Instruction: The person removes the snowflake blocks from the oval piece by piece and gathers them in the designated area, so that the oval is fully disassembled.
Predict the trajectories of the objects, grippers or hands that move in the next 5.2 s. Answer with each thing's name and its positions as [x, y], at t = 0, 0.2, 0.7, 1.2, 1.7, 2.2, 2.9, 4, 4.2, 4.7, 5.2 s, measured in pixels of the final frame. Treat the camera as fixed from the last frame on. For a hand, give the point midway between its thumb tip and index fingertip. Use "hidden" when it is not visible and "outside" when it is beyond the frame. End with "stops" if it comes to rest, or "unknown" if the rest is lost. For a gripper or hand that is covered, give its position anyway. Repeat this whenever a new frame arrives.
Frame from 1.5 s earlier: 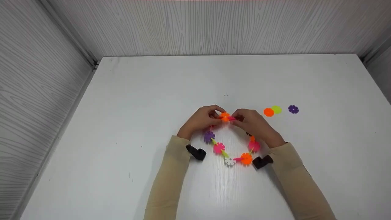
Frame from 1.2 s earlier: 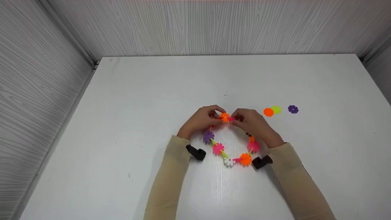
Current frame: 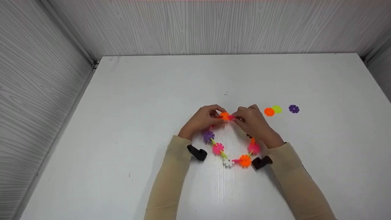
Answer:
pink snowflake block: [232, 117] [232, 117] [233, 115] [234, 115] [234, 114] [240, 113] [251, 108] [259, 111] [259, 112] stops
right hand: [228, 116] [229, 116] [228, 115] [228, 115] [229, 113] [236, 110] [248, 105] [257, 109] stops

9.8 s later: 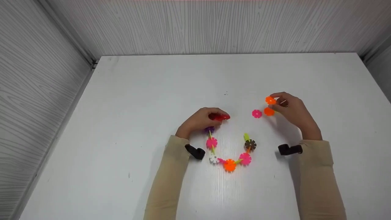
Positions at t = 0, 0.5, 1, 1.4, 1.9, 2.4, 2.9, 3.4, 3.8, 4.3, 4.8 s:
orange snowflake block: [271, 101] [277, 107] [279, 112] [279, 117] stops
right hand: [266, 99] [273, 106] [276, 110] [277, 115] [276, 116] [276, 112] [262, 108] [245, 109] [235, 114] [228, 119] [228, 121]

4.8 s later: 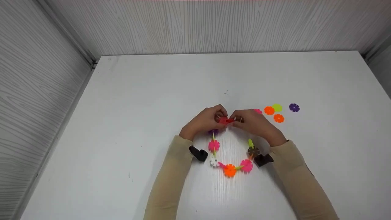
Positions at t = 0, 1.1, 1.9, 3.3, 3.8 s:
red snowflake block: [230, 121] [235, 115] [248, 108] [263, 120] [263, 122]
right hand: [228, 121] [231, 113] [247, 106] [262, 115] [263, 117]

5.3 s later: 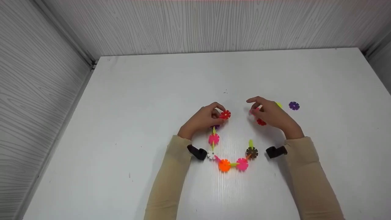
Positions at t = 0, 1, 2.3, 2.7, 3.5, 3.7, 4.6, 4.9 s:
multicolored snowflake block chain: [211, 156] [211, 155] [210, 152] [211, 152] [208, 150] [205, 145] stops
red snowflake block: [225, 114] [227, 116] [234, 115] [241, 110] [255, 109] [258, 111] [269, 112] [270, 113]
right hand: [246, 104] [229, 115] [230, 113] [238, 108] [253, 107] [257, 108] [268, 108] [269, 109]

